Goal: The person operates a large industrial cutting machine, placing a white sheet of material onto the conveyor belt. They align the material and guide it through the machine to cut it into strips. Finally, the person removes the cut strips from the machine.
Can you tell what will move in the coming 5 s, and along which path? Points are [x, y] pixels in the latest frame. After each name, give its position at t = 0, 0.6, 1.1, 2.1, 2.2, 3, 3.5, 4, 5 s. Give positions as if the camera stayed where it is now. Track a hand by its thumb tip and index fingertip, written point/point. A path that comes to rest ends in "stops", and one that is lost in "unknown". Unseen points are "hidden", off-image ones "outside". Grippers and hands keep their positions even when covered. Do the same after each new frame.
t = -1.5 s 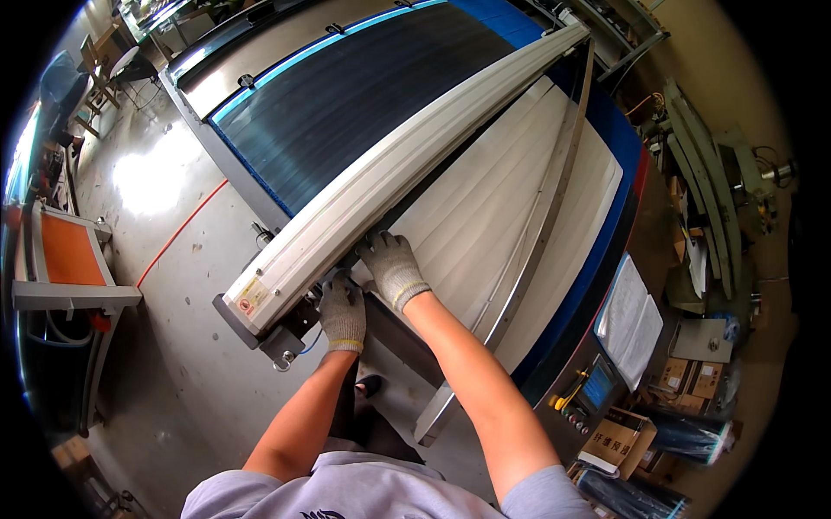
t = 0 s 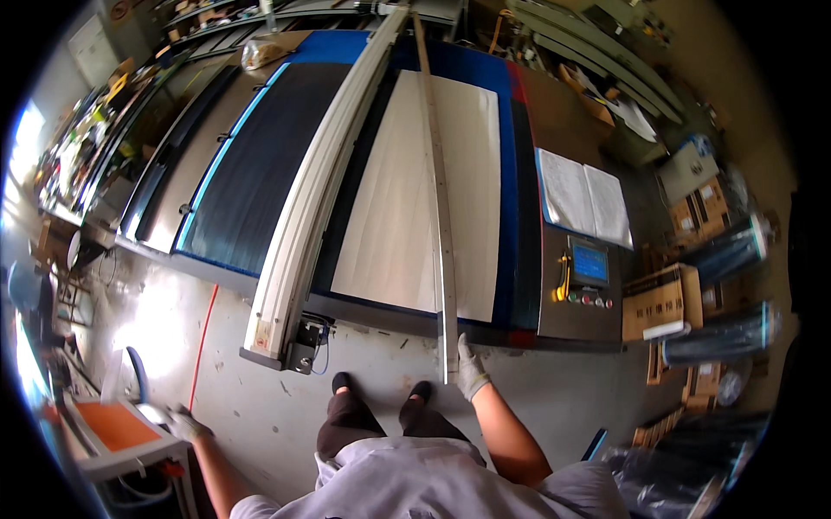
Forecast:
long metal bar: [438, 186] [377, 191] [363, 188] [361, 162] [361, 162] [361, 162] [361, 162] [361, 162] hidden
black strip with blue and white edge: [138, 368] [249, 403] [258, 360] [557, 221] [559, 218] [550, 237] [500, 324] [357, 494] outside
left hand: [168, 401]/[163, 396] [191, 390]/[200, 397] [216, 393]/[220, 395] [478, 274]/[466, 255] [483, 280]/[465, 266] [492, 343]/[488, 340] [365, 442]/[361, 438] outside outside
right hand: [465, 336]/[444, 344] [361, 331]/[348, 345] [337, 338]/[334, 348] [559, 313]/[568, 302] [558, 314]/[569, 302] [511, 302]/[500, 309] [546, 282]/[552, 279] [401, 417]/[412, 419] outside

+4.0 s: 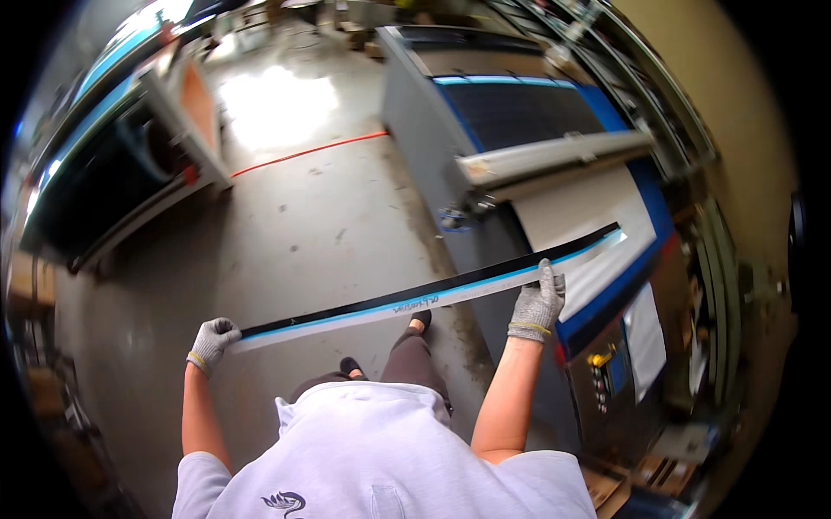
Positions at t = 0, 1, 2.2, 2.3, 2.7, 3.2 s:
black strip with blue and white edge: [422, 298] [143, 291] [38, 313] [34, 321] [27, 361] [24, 345]
left hand: [240, 335]/[236, 335] [197, 444]/[199, 446] [45, 333]/[49, 328] [38, 332]/[42, 325] unknown
right hand: [546, 262]/[548, 270] [117, 227]/[118, 227] [31, 289]/[32, 291] [30, 308]/[31, 309] [22, 337]/[24, 340] [17, 301]/[17, 298]

